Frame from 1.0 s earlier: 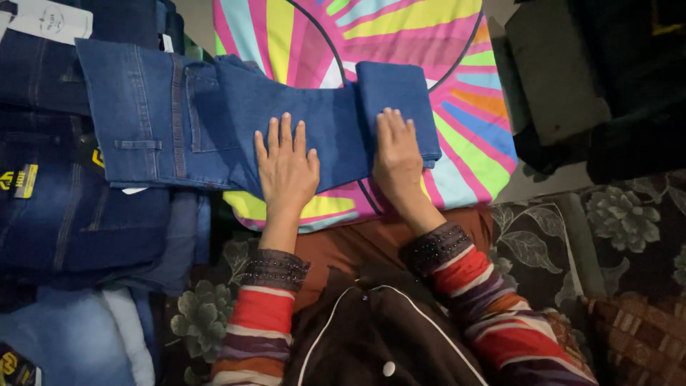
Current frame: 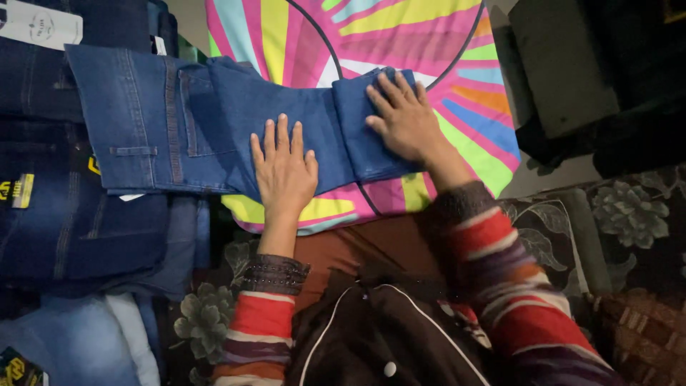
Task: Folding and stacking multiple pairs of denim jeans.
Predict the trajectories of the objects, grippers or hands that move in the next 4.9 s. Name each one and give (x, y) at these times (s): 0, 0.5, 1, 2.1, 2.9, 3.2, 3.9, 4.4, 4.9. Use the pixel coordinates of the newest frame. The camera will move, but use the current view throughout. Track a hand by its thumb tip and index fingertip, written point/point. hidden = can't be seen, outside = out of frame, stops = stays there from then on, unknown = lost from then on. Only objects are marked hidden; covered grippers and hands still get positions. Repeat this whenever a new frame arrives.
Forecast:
medium-blue faded denim jeans: (249, 122) (258, 124) (256, 125) (315, 118) (290, 120) (284, 123) (283, 125) (293, 124) (290, 115)
left hand: (311, 154)/(297, 123) (312, 152)/(300, 123) (312, 152)/(299, 124) (419, 141)/(417, 109) (348, 144)/(344, 118) (345, 146)/(342, 121) (346, 148)/(342, 121) (347, 146)/(344, 120) (291, 162)/(286, 146)
right hand: (365, 122)/(369, 88) (346, 159)/(339, 125) (404, 116)/(416, 97) (504, 112)/(532, 96) (421, 122)/(428, 82) (383, 144)/(379, 124) (364, 161)/(374, 127) (393, 137)/(397, 104) (422, 109)/(437, 110)

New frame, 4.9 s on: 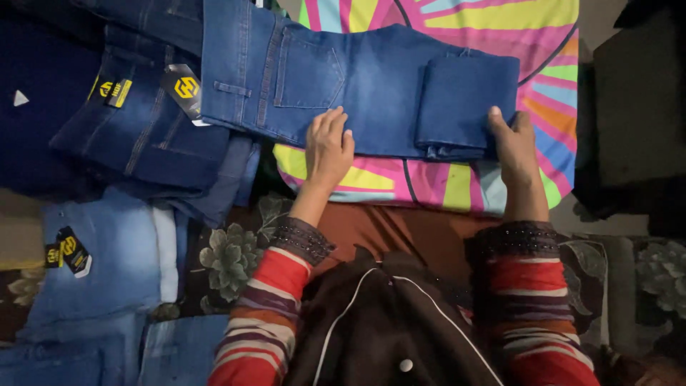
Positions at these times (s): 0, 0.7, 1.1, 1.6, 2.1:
medium-blue faded denim jeans: (359, 88) (408, 104) (403, 104) stops
left hand: (348, 132)/(348, 116) (361, 145)/(358, 118) (359, 146)/(356, 120) (355, 147)/(352, 120) (309, 131)/(297, 109)
right hand: (489, 112)/(503, 118) (472, 155)/(492, 115) (483, 128)/(481, 107) (432, 146)/(448, 114) (477, 114)/(502, 87)

